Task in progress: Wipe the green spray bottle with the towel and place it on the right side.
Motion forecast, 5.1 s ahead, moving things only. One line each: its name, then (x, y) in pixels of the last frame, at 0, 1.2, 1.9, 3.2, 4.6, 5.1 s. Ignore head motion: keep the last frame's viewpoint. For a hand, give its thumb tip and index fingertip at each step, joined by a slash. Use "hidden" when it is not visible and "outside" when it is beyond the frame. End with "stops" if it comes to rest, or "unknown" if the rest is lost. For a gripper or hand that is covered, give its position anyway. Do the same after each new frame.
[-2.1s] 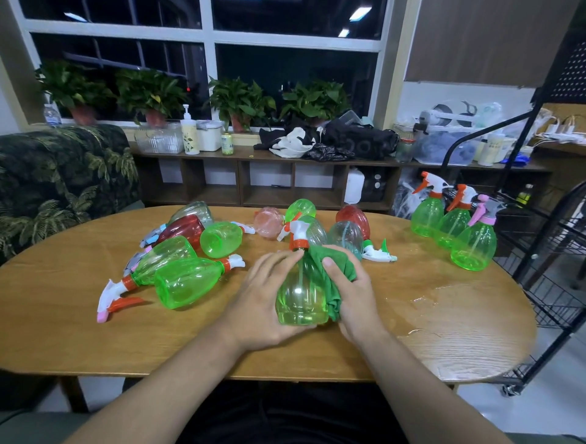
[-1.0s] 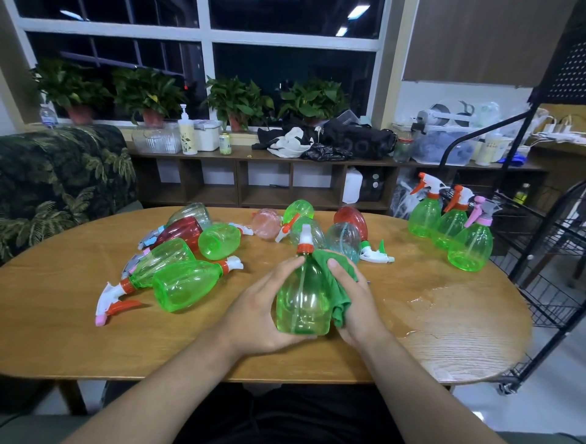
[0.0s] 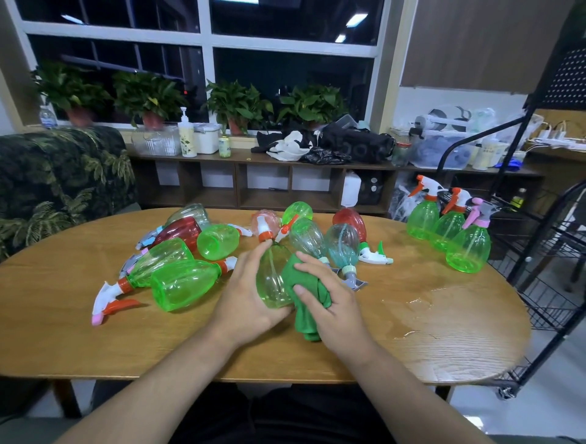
green spray bottle with white and orange trigger: (274, 272) (271, 271) (304, 298) (298, 297) (288, 285) (304, 300)
green towel: (307, 291) (302, 290) (336, 288) (328, 288) (316, 293) (335, 291)
left hand: (295, 306)/(273, 243) (297, 301)/(266, 241) (317, 341)/(304, 259) (315, 335)/(300, 260) (305, 318)/(288, 253) (318, 339)/(305, 260)
right hand: (297, 288)/(294, 268) (295, 289)/(291, 270) (327, 264)/(317, 260) (321, 269)/(313, 258) (307, 281)/(305, 259) (326, 267)/(317, 260)

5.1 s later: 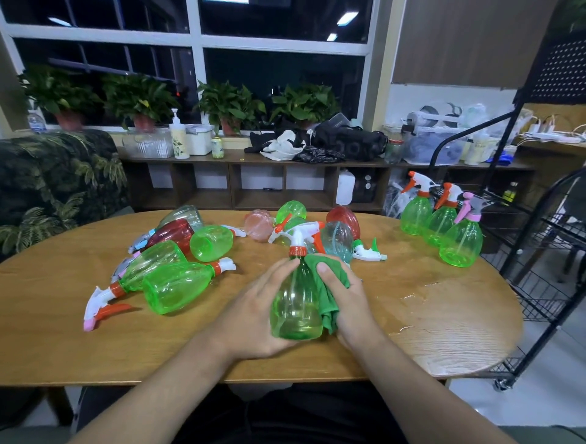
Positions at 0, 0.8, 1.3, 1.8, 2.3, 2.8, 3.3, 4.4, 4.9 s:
green spray bottle with white and orange trigger: (298, 298) (265, 269) (283, 281) (299, 293) (279, 276) (270, 270) (297, 291) (265, 264) (274, 262)
green towel: (328, 288) (298, 292) (320, 289) (330, 282) (313, 284) (306, 291) (330, 283) (308, 293) (315, 289)
left hand: (312, 337)/(297, 259) (286, 299)/(260, 239) (304, 316)/(280, 249) (311, 335)/(295, 254) (302, 309)/(273, 243) (294, 301)/(265, 241) (312, 336)/(293, 253) (293, 293)/(255, 237) (298, 292)/(260, 234)
right hand: (319, 265)/(309, 258) (294, 288)/(291, 259) (307, 268)/(303, 259) (318, 261)/(307, 255) (304, 271)/(302, 251) (299, 279)/(298, 254) (317, 262)/(305, 259) (300, 275)/(296, 258) (308, 270)/(306, 257)

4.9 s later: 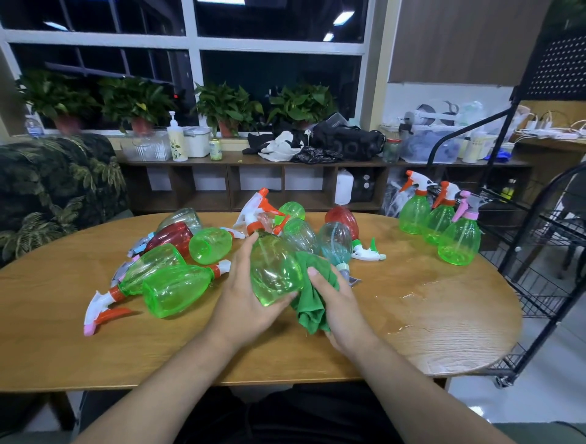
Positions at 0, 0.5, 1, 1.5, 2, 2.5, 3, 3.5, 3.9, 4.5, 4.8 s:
green spray bottle with white and orange trigger: (273, 264) (275, 264) (288, 253) (290, 256) (278, 260) (268, 276) (268, 286) (267, 282) (267, 278) (264, 274) (276, 273)
green towel: (314, 290) (316, 286) (317, 298) (323, 287) (326, 276) (316, 270) (271, 238) (290, 238) (305, 241) (306, 290) (314, 291)
left hand: (297, 293)/(259, 236) (280, 262)/(268, 237) (311, 268)/(278, 232) (310, 272)/(285, 237) (296, 267)/(276, 219) (291, 277)/(255, 228) (285, 288)/(270, 244) (283, 280)/(259, 234) (282, 278)/(258, 229) (277, 272)/(249, 226) (283, 269)/(255, 234)
right hand: (307, 271)/(304, 258) (313, 267)/(311, 249) (318, 261)/(301, 259) (325, 263)/(309, 257) (326, 259)/(322, 248) (306, 265)/(313, 241) (291, 258)/(255, 234) (300, 259)/(279, 226) (302, 234)/(294, 207) (297, 280)/(296, 255) (304, 281)/(303, 256)

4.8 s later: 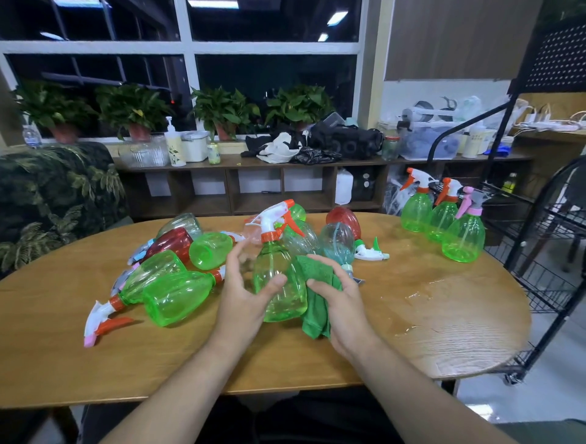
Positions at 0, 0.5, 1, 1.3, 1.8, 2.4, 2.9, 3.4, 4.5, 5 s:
green spray bottle with white and orange trigger: (278, 277) (273, 268) (275, 272) (280, 275) (284, 287) (284, 284) (283, 282) (282, 288) (416, 243) (498, 260)
green towel: (318, 295) (317, 288) (318, 287) (315, 286) (292, 232) (303, 230) (328, 229) (333, 255) (449, 273) (530, 278)
left hand: (285, 274)/(256, 239) (255, 263)/(258, 247) (283, 275)/(263, 248) (301, 291)/(274, 252) (296, 287)/(274, 243) (285, 287)/(280, 248) (274, 283)/(280, 250) (280, 284)/(283, 257) (424, 247)/(408, 235) (512, 269)/(486, 249)
right hand: (308, 285)/(306, 259) (311, 280)/(313, 253) (309, 276)/(316, 249) (306, 280)/(308, 256) (306, 256)/(284, 224) (312, 247)/(284, 218) (333, 233)/(315, 201) (336, 251)/(314, 232) (434, 260)/(444, 224) (526, 267)/(530, 238)

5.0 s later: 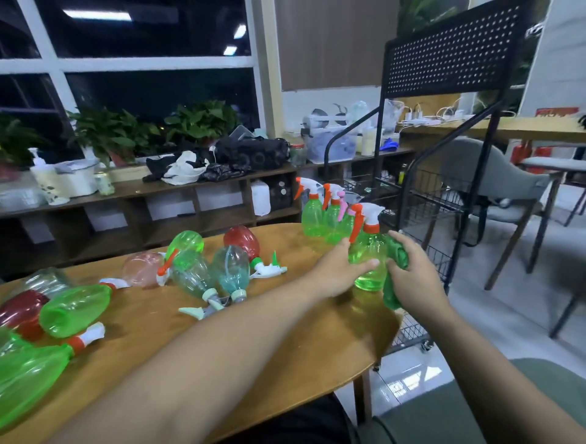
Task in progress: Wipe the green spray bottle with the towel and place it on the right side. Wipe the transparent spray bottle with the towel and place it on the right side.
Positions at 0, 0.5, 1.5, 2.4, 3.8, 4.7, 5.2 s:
green spray bottle with white and orange trigger: (369, 258) (368, 251) (356, 254) stops
green towel: (395, 269) (389, 267) (223, 310) (203, 315) (239, 302) (193, 304) (187, 307)
transparent spray bottle with grey trigger: (193, 274) (193, 274) (193, 274) (193, 274) (196, 283) (139, 311) (147, 339)
left hand: (380, 264)/(363, 248) (373, 256)/(350, 237) (202, 302)/(214, 265) (178, 299)/(187, 282) (172, 288)/(205, 263) (164, 316)/(139, 281) (170, 380)/(142, 309)
right hand: (390, 260)/(390, 233) (386, 258)/(392, 233) (214, 277)/(208, 283) (201, 307)/(219, 272) (244, 296)/(244, 283) (189, 305)/(198, 286) (188, 310)/(183, 285)

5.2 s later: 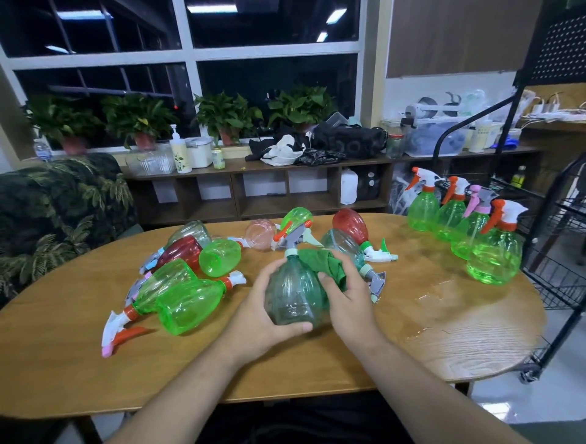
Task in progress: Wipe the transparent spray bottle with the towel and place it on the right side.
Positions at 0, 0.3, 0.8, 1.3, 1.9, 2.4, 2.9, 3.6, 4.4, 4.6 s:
green towel: (324, 270) (323, 273) (321, 273) (319, 276) (302, 287) (307, 287) (320, 280) (298, 289) (325, 276) (331, 279)
transparent spray bottle with grey trigger: (294, 289) (293, 291) (297, 297) (297, 292) (266, 274) (283, 283) (296, 289) (267, 273) (299, 290) (303, 297)
left hand: (309, 329)/(288, 264) (310, 326)/(289, 263) (307, 323)/(295, 264) (309, 318)/(288, 259) (300, 302)/(258, 249) (298, 307)/(275, 252) (288, 314)/(296, 257) (291, 299)/(254, 249) (302, 314)/(297, 261) (306, 318)/(303, 267)
right hand: (323, 273)/(323, 251) (326, 278)/(323, 252) (312, 275)/(313, 261) (315, 278)/(310, 260) (303, 293)/(293, 280) (306, 288)/(298, 276) (318, 276)/(311, 260) (299, 297)/(287, 287) (321, 275)/(322, 261) (328, 269)/(324, 258)

